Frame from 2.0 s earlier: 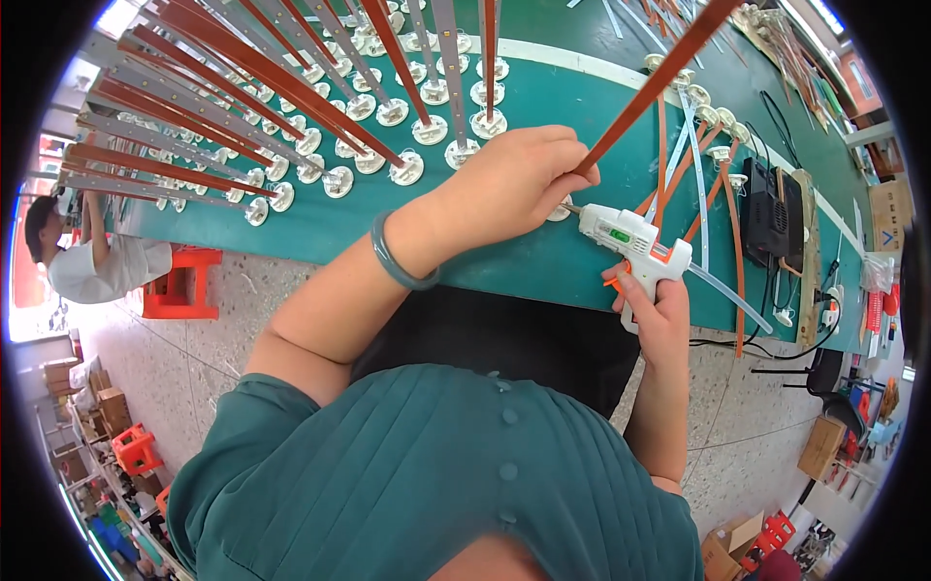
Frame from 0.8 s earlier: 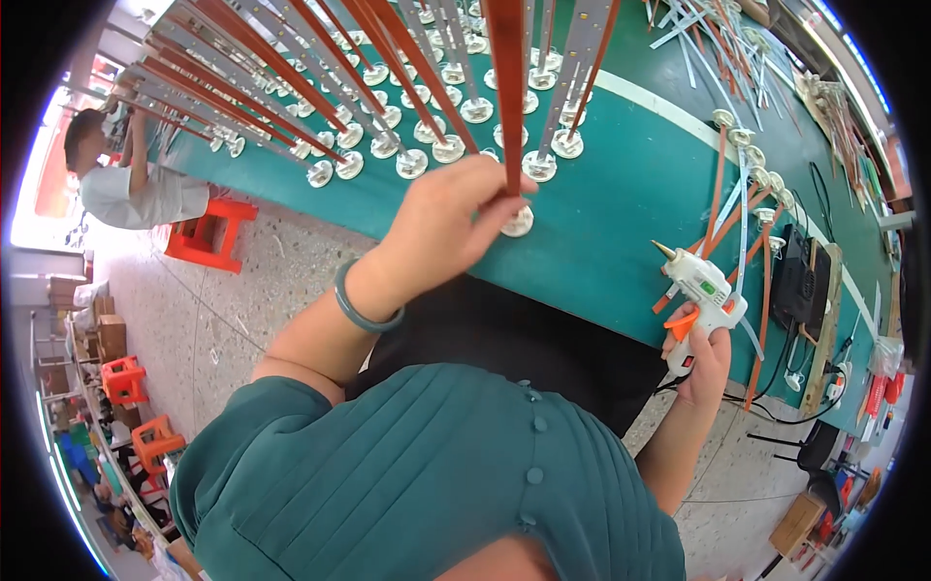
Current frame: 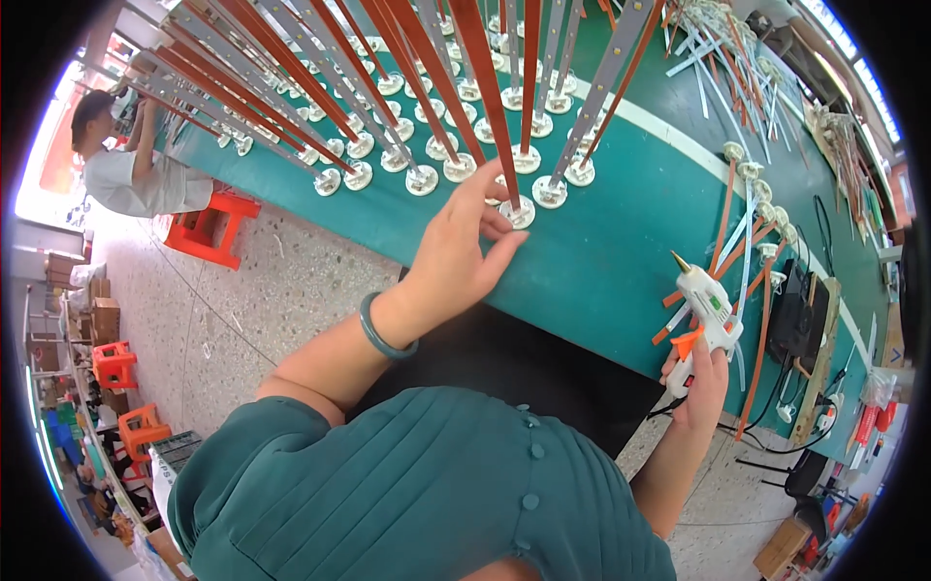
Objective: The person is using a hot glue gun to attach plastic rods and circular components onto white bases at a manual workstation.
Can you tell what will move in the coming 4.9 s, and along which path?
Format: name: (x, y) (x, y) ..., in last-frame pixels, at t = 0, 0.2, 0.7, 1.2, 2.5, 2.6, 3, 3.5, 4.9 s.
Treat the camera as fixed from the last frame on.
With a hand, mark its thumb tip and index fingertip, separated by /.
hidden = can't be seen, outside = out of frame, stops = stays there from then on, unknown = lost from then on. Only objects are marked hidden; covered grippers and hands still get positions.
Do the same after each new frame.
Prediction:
white hot glue gun: (708, 309) (708, 269) (663, 249) stops
red-backed LED strip on round white base: (490, 99) (526, 102) (645, 215) (781, 165) (771, 138) (755, 95) (684, 61) (657, 87) (657, 87)
left hand: (518, 236)/(501, 157) (519, 223)/(515, 169) (549, 241)/(550, 226) (551, 218)/(538, 142) (542, 323)/(539, 326) (521, 304)/(518, 302) (514, 304)/(512, 299) (513, 302)/(510, 298) (577, 349)/(614, 308)
right hand: (698, 332)/(689, 323) (702, 294)/(690, 289) (637, 274)/(651, 252) (747, 146)/(728, 152) (743, 146)/(733, 155) (706, 111)/(706, 121) (644, 108)/(650, 106) (605, 211)/(624, 218) (732, 324)/(734, 319)

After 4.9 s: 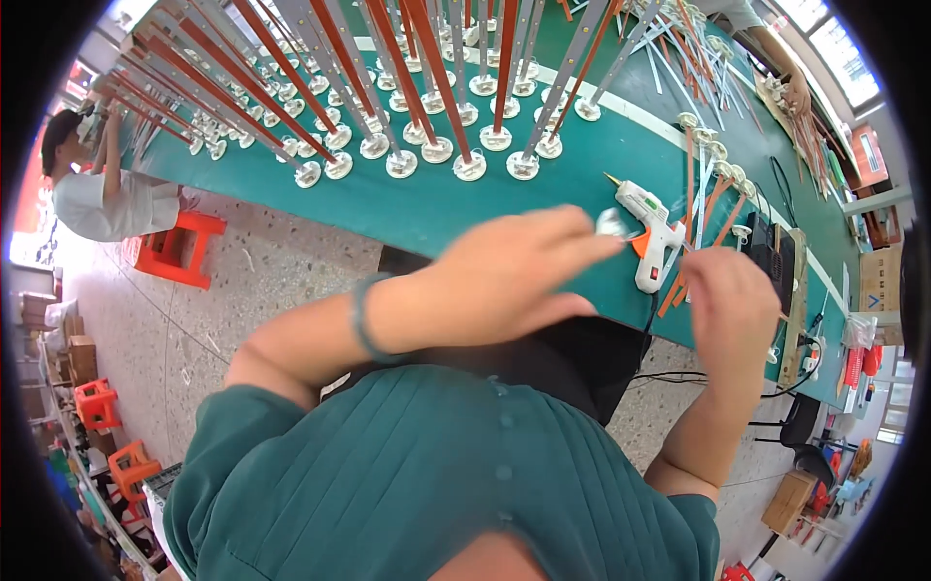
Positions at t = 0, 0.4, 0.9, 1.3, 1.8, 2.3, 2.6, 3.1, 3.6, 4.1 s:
white hot glue gun: (652, 222) (652, 222) (652, 222) (652, 222) (658, 223) (701, 268) (648, 280) (626, 263) (628, 264) (636, 273)
red-backed LED strip on round white base: (698, 272) (665, 301) (677, 324) (719, 338) (644, 138) (648, 135) (644, 131) (633, 126) stops
left hand: (570, 299)/(599, 255) (601, 313)/(617, 276) (595, 309)/(611, 290) (634, 384)/(646, 358) (583, 217)/(580, 212) (570, 208)/(572, 201) (572, 207)/(572, 200) (578, 208)/(566, 202) (575, 204)/(571, 202) (562, 202)/(574, 196)
right hand: (707, 263)/(708, 258) (629, 279)/(623, 267) (643, 290)/(654, 281) (649, 307)/(663, 303) (640, 255)/(671, 250) (665, 299)/(675, 274) (625, 309)/(627, 285) (611, 287)/(604, 274) (613, 285)/(605, 276) (624, 299)/(613, 278)

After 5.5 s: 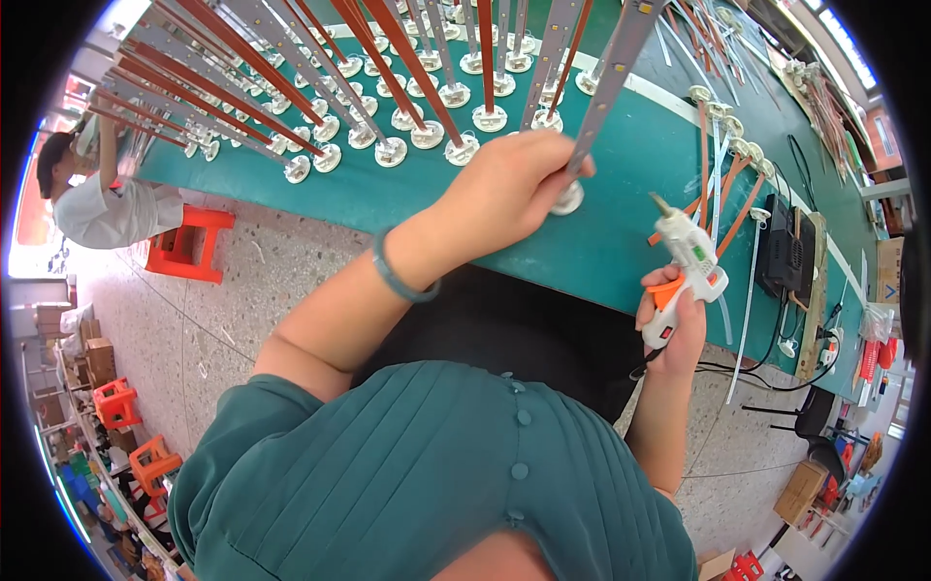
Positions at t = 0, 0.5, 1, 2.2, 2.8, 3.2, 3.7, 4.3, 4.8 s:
white hot glue gun: (689, 259) (698, 253) (724, 282) (726, 286) (644, 267) (643, 262) (652, 264) stops
red-backed LED strip on round white base: (608, 90) (622, 55) (633, 64) stops
red-backed LED strip on round white base: (704, 163) (704, 163) (704, 163) (664, 133) (665, 109) (685, 121) (642, 124) (695, 127) (681, 120)
left hand: (568, 176)/(583, 169) (605, 87)/(615, 61) (638, 176)/(670, 139) (611, 210)/(628, 200) (600, 195)/(599, 185) (604, 199)/(597, 192) (594, 190)/(598, 187) (596, 198)/(614, 189) (596, 198)/(607, 194)
right hand: (683, 285)/(661, 267) (696, 281)/(672, 261) (714, 308)/(695, 283) (716, 315)/(701, 293) (628, 291)/(619, 276) (625, 282)/(619, 274) (637, 286)/(629, 278) stops

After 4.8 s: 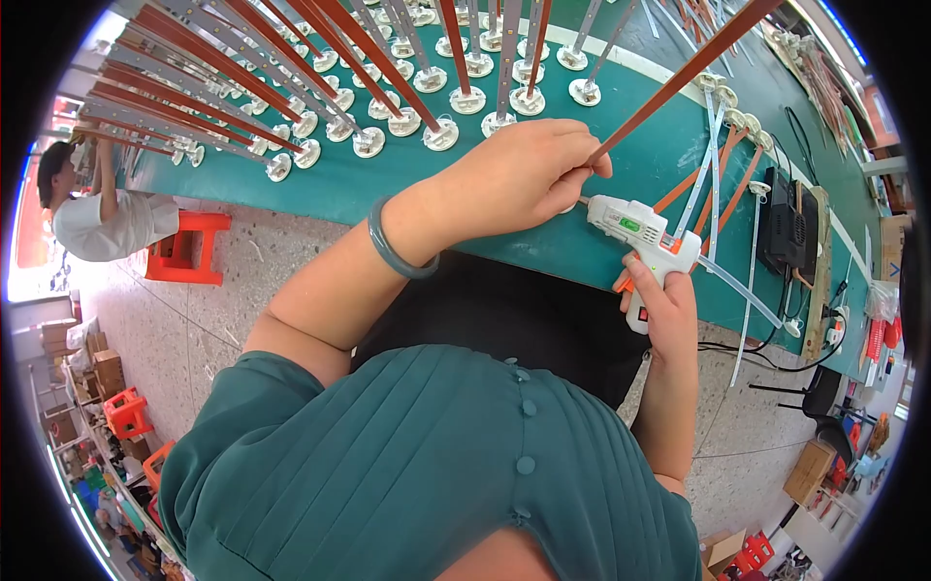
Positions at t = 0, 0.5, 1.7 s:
white hot glue gun: (646, 238) (679, 249) (709, 287)
red-backed LED strip on round white base: (669, 90) (571, 65) (606, 39)
left hand: (582, 176)/(594, 172) (586, 140)/(582, 130) (600, 366)/(617, 320)
right hand: (631, 262)/(623, 259) (667, 273)/(650, 258) (734, 324)/(669, 301)

